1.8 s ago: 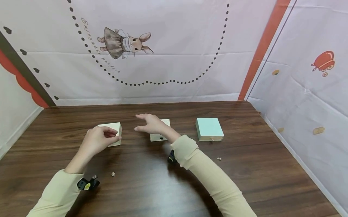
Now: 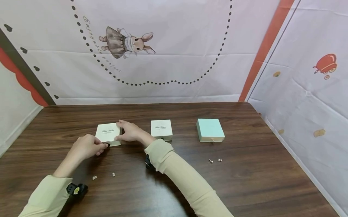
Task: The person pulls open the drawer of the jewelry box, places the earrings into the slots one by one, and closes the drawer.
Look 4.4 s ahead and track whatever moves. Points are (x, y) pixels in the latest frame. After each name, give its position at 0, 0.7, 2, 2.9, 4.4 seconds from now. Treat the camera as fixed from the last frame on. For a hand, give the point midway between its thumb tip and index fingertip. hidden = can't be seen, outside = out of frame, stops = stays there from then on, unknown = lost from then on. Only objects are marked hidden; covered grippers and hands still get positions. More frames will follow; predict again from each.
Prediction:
cream jewelry box drawer with black lining: (109, 143) (109, 144) (107, 147) (106, 149) (105, 151)
left hand: (102, 150) (102, 151) (101, 160) (99, 163) (90, 176)

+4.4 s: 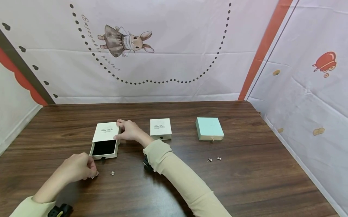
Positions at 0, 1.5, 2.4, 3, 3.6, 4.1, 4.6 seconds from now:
small flower stud earring: (93, 177) hidden (84, 157) (85, 154) (88, 150) (93, 149) (97, 148)
left hand: (89, 175) (87, 169) (83, 159) (83, 155) (86, 150) (90, 149) (94, 148)

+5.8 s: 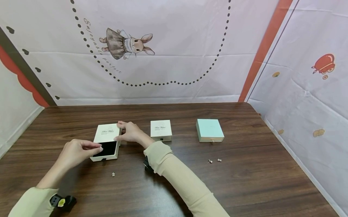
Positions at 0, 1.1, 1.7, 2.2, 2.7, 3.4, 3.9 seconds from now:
left hand: (98, 149) (98, 150) (98, 152) (97, 153) (95, 150) (99, 152) (104, 157)

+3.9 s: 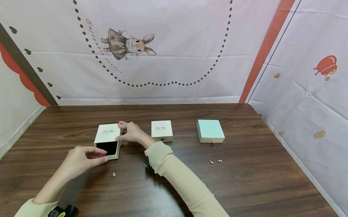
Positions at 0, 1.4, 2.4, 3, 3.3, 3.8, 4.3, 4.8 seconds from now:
small flower stud earring: (114, 174) (114, 174) (115, 172) (114, 171) (113, 169) (112, 166) (111, 162) (109, 157)
left hand: (105, 156) (113, 169) (112, 176) (110, 173) (111, 171) (112, 168) (109, 163) (108, 157)

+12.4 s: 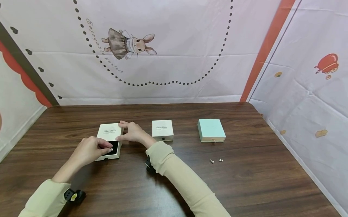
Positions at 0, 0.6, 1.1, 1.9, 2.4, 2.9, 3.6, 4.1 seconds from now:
cream jewelry box drawer with black lining: (108, 152) (108, 152) (106, 151) (107, 149) (108, 148) (108, 147) (109, 144) (109, 144)
left hand: (109, 149) (102, 150) (91, 154) (92, 153) (93, 149) (94, 146) (94, 142) (95, 140)

